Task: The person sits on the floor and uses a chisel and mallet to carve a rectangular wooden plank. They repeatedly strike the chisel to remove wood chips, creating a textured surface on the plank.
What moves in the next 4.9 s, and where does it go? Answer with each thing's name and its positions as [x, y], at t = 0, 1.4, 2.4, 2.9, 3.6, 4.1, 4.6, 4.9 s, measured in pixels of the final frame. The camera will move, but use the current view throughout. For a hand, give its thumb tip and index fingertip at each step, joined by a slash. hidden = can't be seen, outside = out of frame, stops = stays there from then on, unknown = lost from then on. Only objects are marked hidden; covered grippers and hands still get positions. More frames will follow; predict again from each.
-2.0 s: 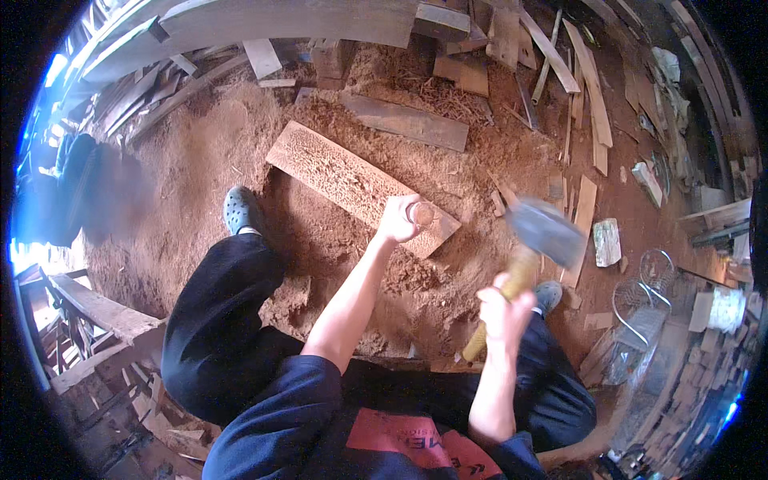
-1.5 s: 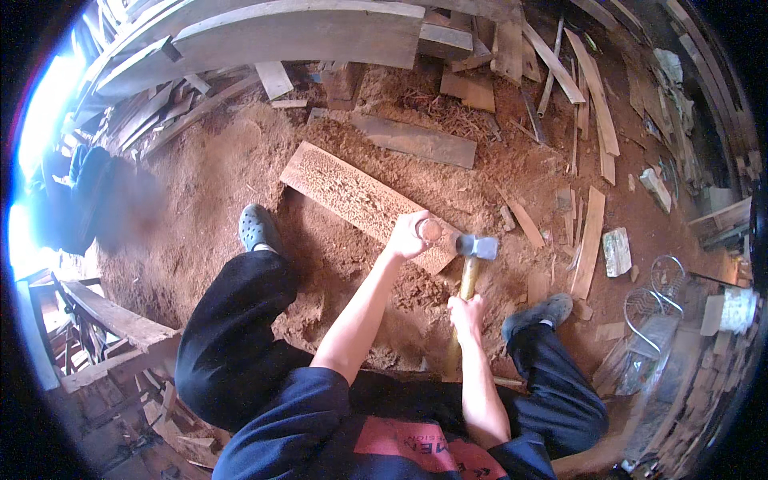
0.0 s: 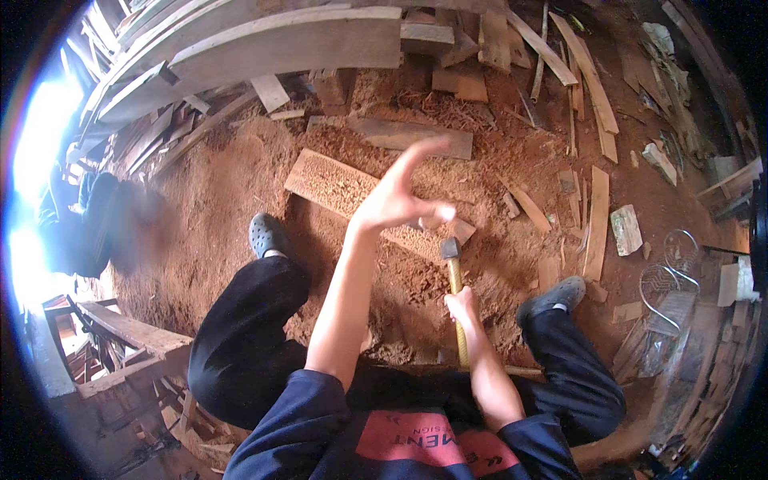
hammer with yellow wooden handle: [455, 278] [460, 283] [574, 287] [544, 282] [469, 275] [496, 268] [459, 278] [460, 279]
chisel with wooden handle: [428, 221] [443, 235] [450, 233] [444, 235] [439, 232] [449, 236] stops
left hand: [453, 223]/[444, 142] [452, 239]/[446, 232] [457, 239]/[455, 229] [455, 237]/[453, 227] [456, 240]/[456, 225] stops
right hand: [450, 298]/[453, 301] [456, 302]/[459, 306] [536, 297]/[548, 293] [512, 299]/[519, 299] [461, 295]/[465, 297] [471, 293]/[478, 293] [449, 294]/[451, 296] [448, 294]/[449, 298]

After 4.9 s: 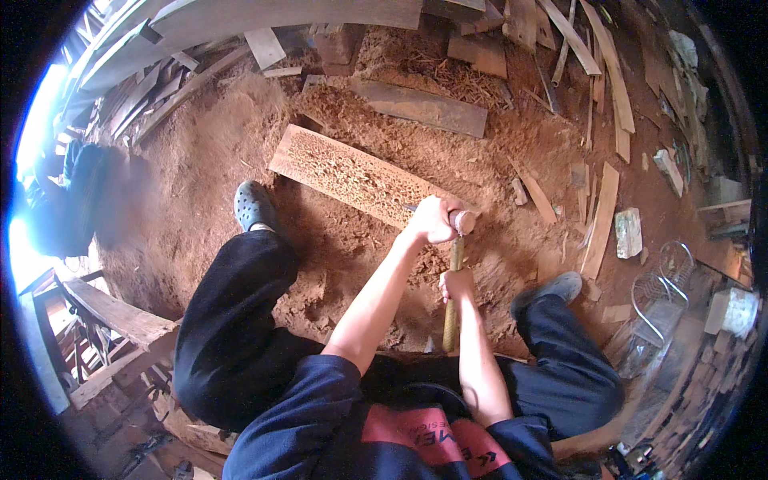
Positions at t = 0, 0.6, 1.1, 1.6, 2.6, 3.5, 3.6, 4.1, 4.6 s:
hammer with yellow wooden handle: [456, 263] [454, 261] [443, 257] stops
chisel with wooden handle: [449, 218] [449, 217] [434, 211] [437, 214] [438, 219] [423, 211] [434, 223] [522, 222] [410, 178]
left hand: [457, 232]/[461, 215] [465, 227]/[465, 214] [444, 216]/[440, 209] [453, 220]/[448, 209] [442, 225]/[444, 212] [434, 221]/[435, 210] [438, 229]/[439, 216] [536, 237]/[548, 207] [434, 187]/[422, 181]

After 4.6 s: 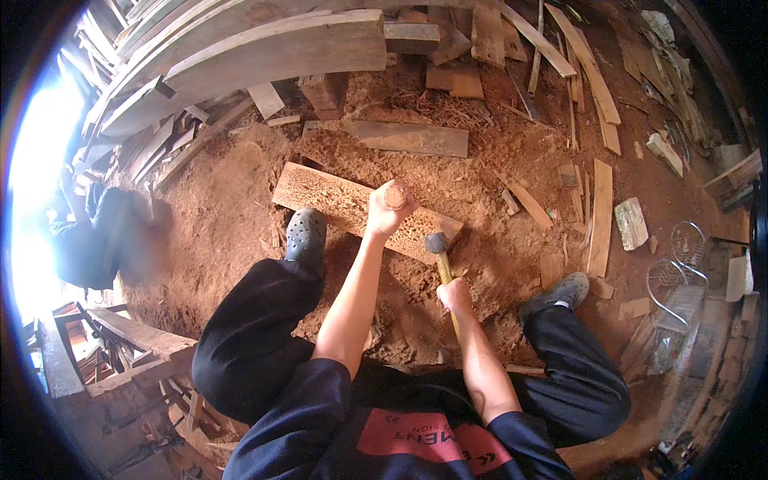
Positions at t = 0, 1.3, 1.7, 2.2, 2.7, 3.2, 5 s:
hammer with yellow wooden handle: [445, 272] [554, 256] [589, 261] [495, 258] [453, 276] [455, 284] [567, 299]
chisel with wooden handle: [394, 198] [423, 216] [429, 211] [425, 214] [435, 222] [462, 232] [434, 232]
left hand: [416, 203]/[405, 199] [433, 222]/[425, 214] [440, 217]/[434, 208] [436, 223]/[428, 212] [431, 219]/[427, 214] [472, 239]/[466, 226] [443, 239]/[439, 228]
right hand: [443, 290]/[445, 295] [505, 269]/[517, 267] [523, 252]/[534, 257] [470, 281]/[474, 282] [444, 298]/[449, 298] [436, 283]/[444, 296] [501, 280]/[513, 285]

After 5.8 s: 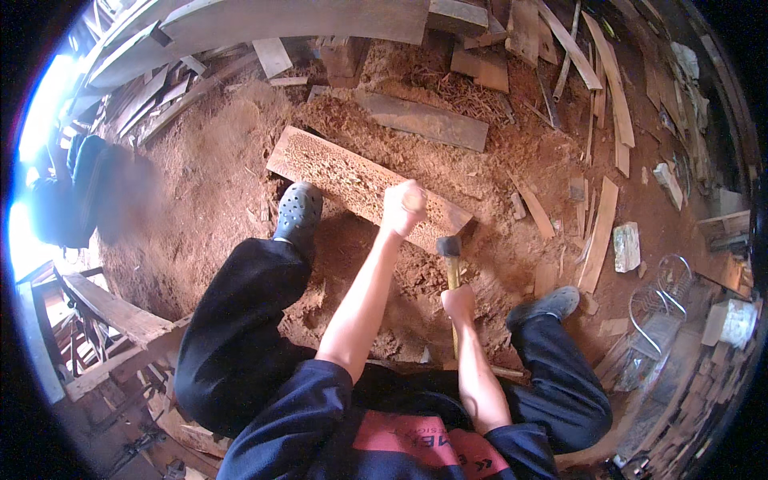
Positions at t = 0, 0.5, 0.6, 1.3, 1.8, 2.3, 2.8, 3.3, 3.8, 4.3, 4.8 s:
hammer with yellow wooden handle: [452, 277] [463, 281] [469, 285] [472, 297] [462, 282] [458, 283] [562, 298] [532, 285] [563, 334] [481, 287] [466, 290]
chisel with wooden handle: [410, 200] [457, 239] [465, 245] [481, 256] [415, 219] [443, 225] [453, 235] stops
rectangular carved wooden plank: [367, 187] [371, 199] [377, 207] [395, 216] stops
left hand: [426, 208]/[420, 201] [471, 251]/[467, 237] [480, 259]/[472, 242] [495, 267]/[492, 253] [431, 221]/[424, 222] [453, 237]/[449, 228] [462, 247]/[456, 233] [461, 244]/[451, 231] [459, 245]/[454, 233] [453, 246]/[453, 233] [462, 247]/[456, 236]
right hand: [449, 294]/[453, 296] [457, 298]/[458, 299] [460, 302]/[461, 304] [464, 307]/[468, 306] [458, 300]/[459, 304] [441, 295]/[451, 309] [520, 307]/[533, 307] [501, 309]/[508, 308] [512, 317]/[520, 330] [472, 310]/[475, 313] [460, 310]/[460, 316]

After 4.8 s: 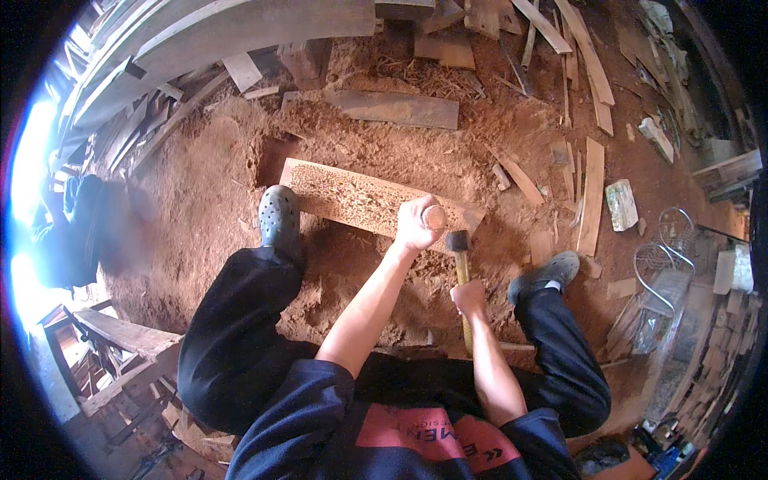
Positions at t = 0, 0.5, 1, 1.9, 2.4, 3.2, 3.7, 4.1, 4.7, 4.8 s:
hammer with yellow wooden handle: [462, 270] [462, 273] [462, 283] [460, 272] [460, 270] [458, 232] [476, 227] [458, 246] [461, 269] [458, 271]
chisel with wooden handle: [430, 217] [433, 216] [453, 225] [379, 161] [390, 184] [415, 198] [416, 203] [414, 209] [401, 192] [404, 197]
left hand: [444, 224]/[437, 214] [443, 225]/[437, 213] [478, 229]/[471, 222] [392, 161]/[382, 158] [404, 192]/[401, 185] [430, 204]/[422, 194] [428, 206]/[417, 196] [424, 209]/[415, 200] [411, 204]/[406, 194] [417, 207]/[411, 195]
right hand: [458, 291]/[460, 297] [457, 294]/[459, 301] [452, 301]/[456, 305] [454, 289]/[456, 295] [452, 287]/[455, 293] [462, 263]/[469, 261] [474, 258]/[484, 255] [459, 264]/[469, 263] [460, 291]/[464, 293] [458, 291]/[462, 294]

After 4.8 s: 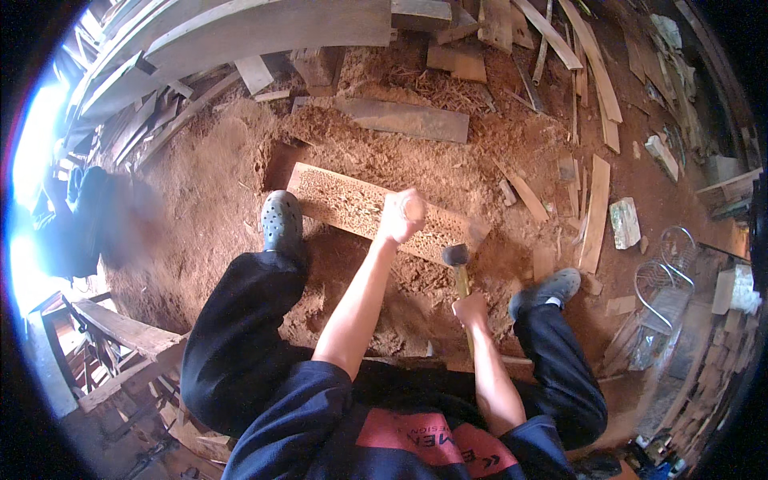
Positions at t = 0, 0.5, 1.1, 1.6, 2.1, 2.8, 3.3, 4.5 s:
hammer with yellow wooden handle: [461, 283] [456, 281] [456, 280] [456, 281] [456, 280] [502, 268] [451, 251] [472, 270]
chisel with wooden handle: [412, 209] [444, 230] [423, 217] [351, 196] [451, 223] [412, 205] [414, 210] [414, 213]
left hand: [424, 220]/[419, 208] [473, 235]/[464, 227] [428, 224]/[429, 214] [350, 201]/[347, 188] [461, 237]/[462, 219] [422, 212]/[417, 200] [426, 217]/[420, 205] [426, 223]/[421, 210]
right hand: [460, 302]/[463, 306] [451, 304]/[455, 307] [454, 298]/[458, 301] [455, 300]/[457, 303] [454, 298]/[457, 302] [473, 294]/[484, 287] [447, 275]/[456, 275] [459, 298]/[469, 298]

